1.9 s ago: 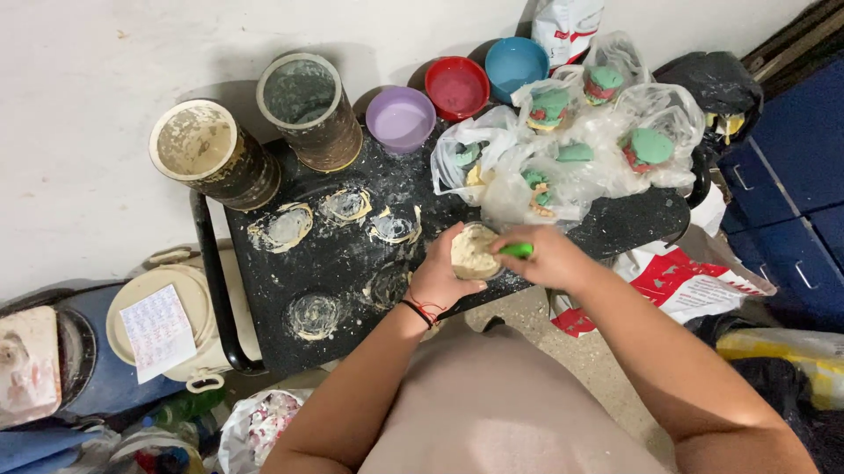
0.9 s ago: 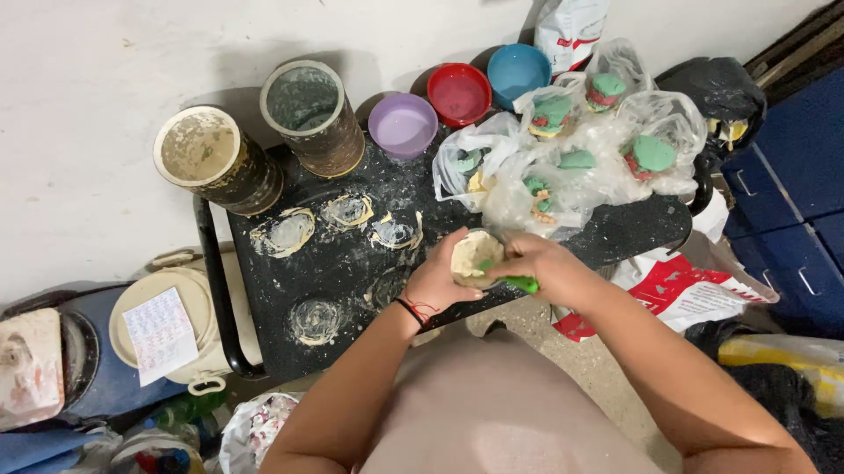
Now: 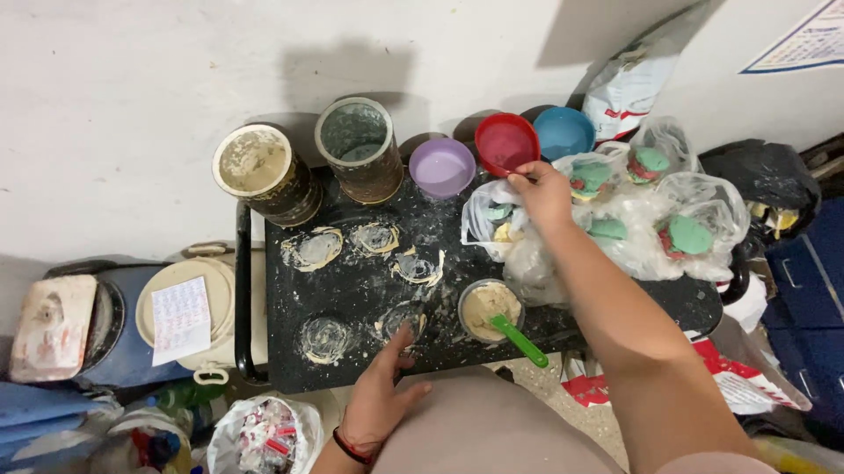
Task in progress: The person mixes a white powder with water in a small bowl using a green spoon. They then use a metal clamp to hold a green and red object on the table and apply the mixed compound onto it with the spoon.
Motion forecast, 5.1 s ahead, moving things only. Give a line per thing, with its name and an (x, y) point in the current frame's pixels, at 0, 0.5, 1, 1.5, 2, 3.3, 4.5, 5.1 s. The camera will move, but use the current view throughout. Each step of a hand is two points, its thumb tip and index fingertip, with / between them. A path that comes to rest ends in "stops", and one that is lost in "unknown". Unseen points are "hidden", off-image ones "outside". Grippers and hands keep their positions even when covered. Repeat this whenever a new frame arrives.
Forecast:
red rubber bowl: (506, 144) (558, 255) (558, 310) (556, 308) (535, 188) (504, 150) stops
left hand: (428, 386)/(407, 325) (459, 374)/(455, 322) (469, 379)/(470, 332) (463, 380)/(466, 334) (443, 382)/(441, 338) (496, 350)/(484, 275) stops
right hand: (511, 176)/(516, 173) (569, 296)/(586, 291) (572, 342)/(588, 349) (573, 342)/(588, 348) (543, 222)/(555, 225) (511, 341)/(499, 321) (511, 333)/(504, 329) (497, 330)/(490, 325)

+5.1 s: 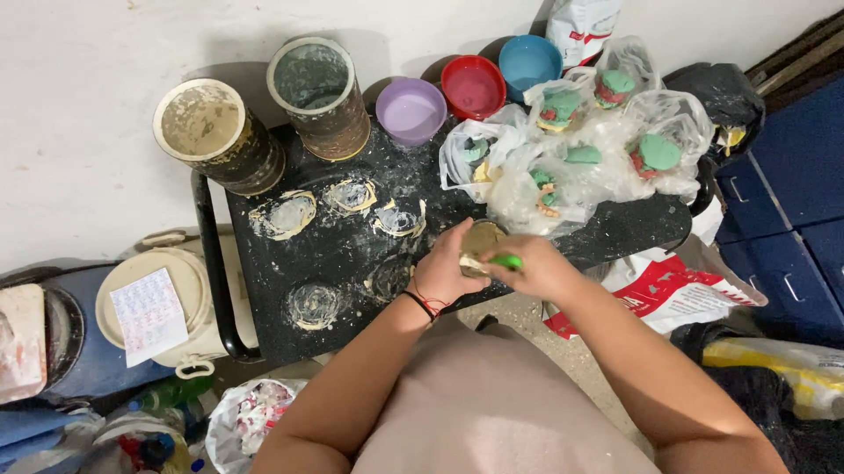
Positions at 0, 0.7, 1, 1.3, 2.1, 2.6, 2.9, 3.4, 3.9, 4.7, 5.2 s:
small clear mixing bowl: (483, 248) (486, 252) (484, 248) (485, 250) (465, 248) (465, 257) (436, 251) (398, 252) (415, 243) (451, 254) (455, 247)
green plastic spatula: (501, 261) (510, 224) (500, 271) (530, 235) (509, 229) (456, 227) (461, 222) (425, 240) (443, 238) (474, 234) (483, 232)
left hand: (491, 280)/(470, 218) (491, 283)/(468, 219) (493, 282)/(471, 218) (491, 282)/(469, 218) (427, 259)/(455, 207) (440, 230)/(454, 223) (415, 230)/(430, 211) (364, 228)/(392, 210) (381, 228)/(401, 206) (410, 233)/(429, 220) (420, 226)/(436, 216)
right hand: (489, 265)/(482, 261) (494, 235)/(490, 233) (483, 274)/(476, 269) (508, 247)/(504, 239) (513, 234)/(506, 224) (471, 203)/(480, 208) (497, 227)/(501, 229) (442, 243)/(454, 252) (464, 259)/(463, 276) (491, 238)/(496, 252) (504, 249)/(500, 267)

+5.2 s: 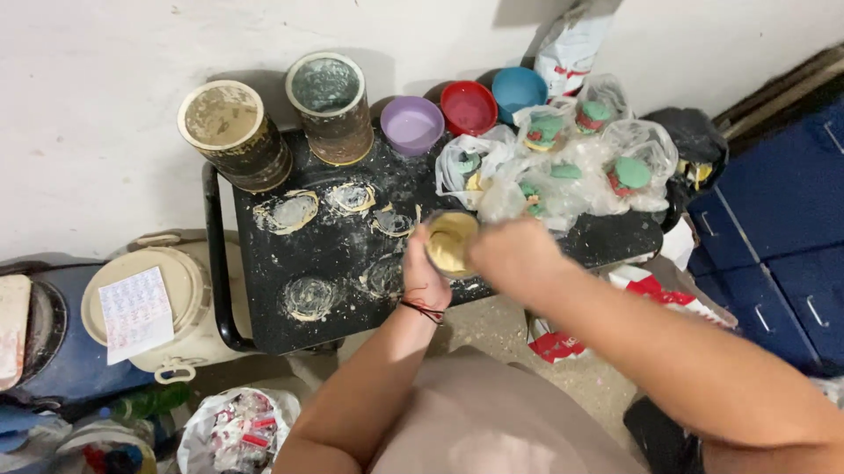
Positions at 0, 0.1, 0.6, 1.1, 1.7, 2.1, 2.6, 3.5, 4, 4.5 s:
small clear mixing bowl: (452, 244) (459, 247) (455, 243) (454, 248) (471, 257) (462, 253) (457, 256) (478, 262) (464, 254) (477, 267)
green plastic spatula: (479, 225) (481, 225) hidden hidden (514, 259) (529, 267) (533, 263) (503, 239) (491, 249) (508, 260)
left hand: (420, 224)/(435, 217) (423, 228)/(440, 219) (423, 223)/(441, 217) (423, 224)/(439, 224) (435, 227)/(459, 231) (428, 227)/(449, 228) (420, 226)/(445, 230) (457, 239)/(458, 234) (436, 236)/(450, 217) (447, 243)/(460, 227)
right hand: (498, 242)/(494, 258) (501, 226)/(501, 241) (500, 243)/(496, 258) (509, 244)/(508, 261) (527, 272)/(507, 257) (554, 272)/(546, 263) (554, 274)/(552, 274) (531, 247)/(529, 246) (516, 253)/(522, 264) (520, 253)/(518, 269)

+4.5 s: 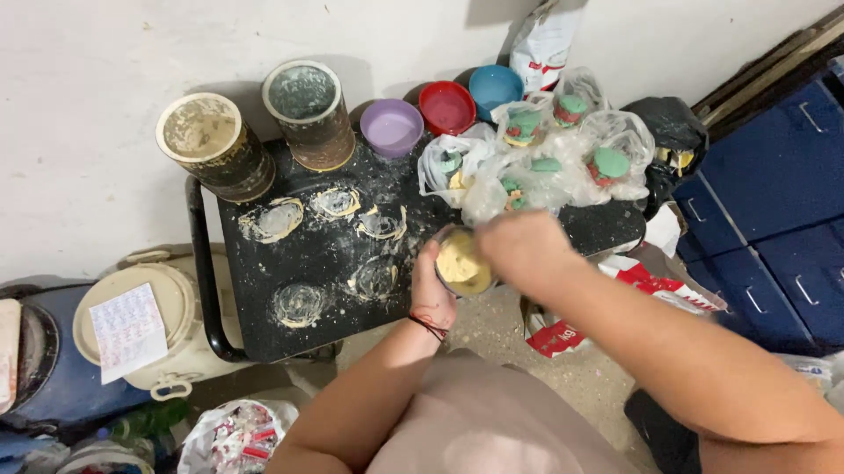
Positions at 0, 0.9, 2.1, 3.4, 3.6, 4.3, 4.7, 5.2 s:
small clear mixing bowl: (463, 261) (467, 277) (348, 334) (203, 344) (228, 335) (243, 363) stops
green plastic spatula: (490, 251) (523, 271) (389, 315) (250, 365) (252, 356) (309, 295) (302, 290) (315, 300)
left hand: (431, 238)/(444, 223) (430, 263)/(442, 252) (300, 326)/(323, 301) (156, 351)/(171, 319) (175, 346)/(199, 313) (183, 377)/(229, 348) (179, 379)/(221, 351) (178, 375)/(221, 347)
right hand: (502, 244)/(501, 259) (535, 275)/(539, 273) (403, 314)/(404, 304) (256, 371)/(270, 367) (262, 363)/(271, 369) (312, 284)/(338, 295) (317, 286)/(317, 285) (334, 302)/(324, 295)

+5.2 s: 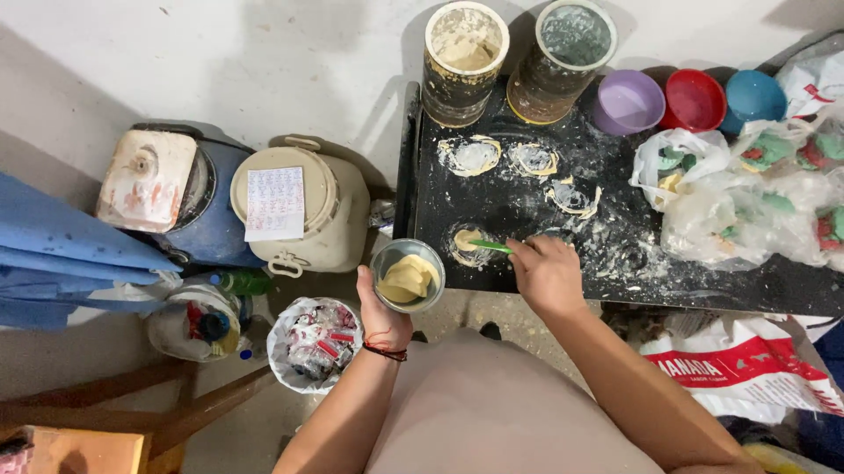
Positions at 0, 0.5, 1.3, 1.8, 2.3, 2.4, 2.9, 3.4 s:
small clear mixing bowl: (407, 275) (427, 264) (432, 250) (399, 264) (398, 270) (399, 268) (451, 253) (502, 271)
green plastic spatula: (494, 246) (488, 260) (462, 277) (498, 244) (504, 240) (505, 243) (496, 261) (544, 287)
left hand: (359, 265)/(391, 254) (381, 248)/(403, 233) (384, 245)/(397, 228) (345, 267)/(368, 245) (344, 270)/(368, 248) (345, 269)/(370, 248) (412, 232)/(437, 228) (484, 243)/(492, 238)
right hand: (512, 256)/(507, 245) (500, 264)/(494, 256) (480, 281)/(473, 294) (509, 252)/(510, 239) (512, 244)/(513, 235) (516, 246)/(517, 237) (506, 266)/(493, 250) (548, 296)/(544, 288)

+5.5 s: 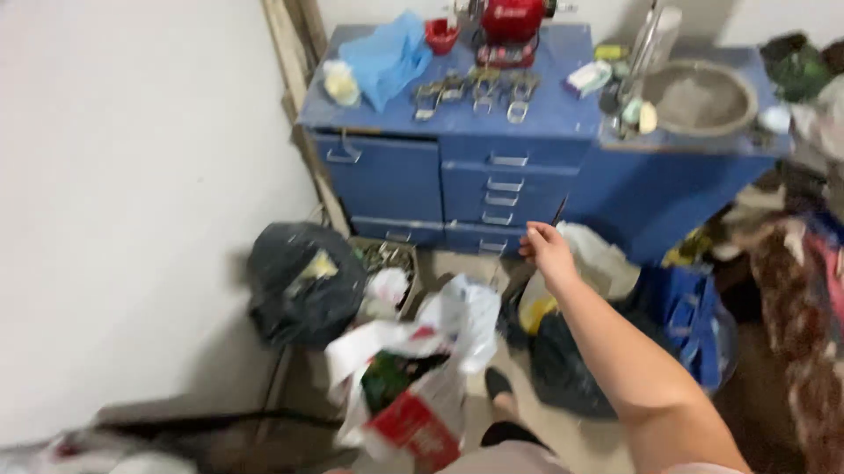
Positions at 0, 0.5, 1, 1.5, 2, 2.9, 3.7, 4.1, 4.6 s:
metal clamp (dental articulator): (521, 95) (518, 96) (530, 120) outside hidden outside outside outside outside
right hand: (529, 231)/(526, 227) (527, 112)/(531, 104) (538, 136)/(538, 136) outside outside outside outside outside outside

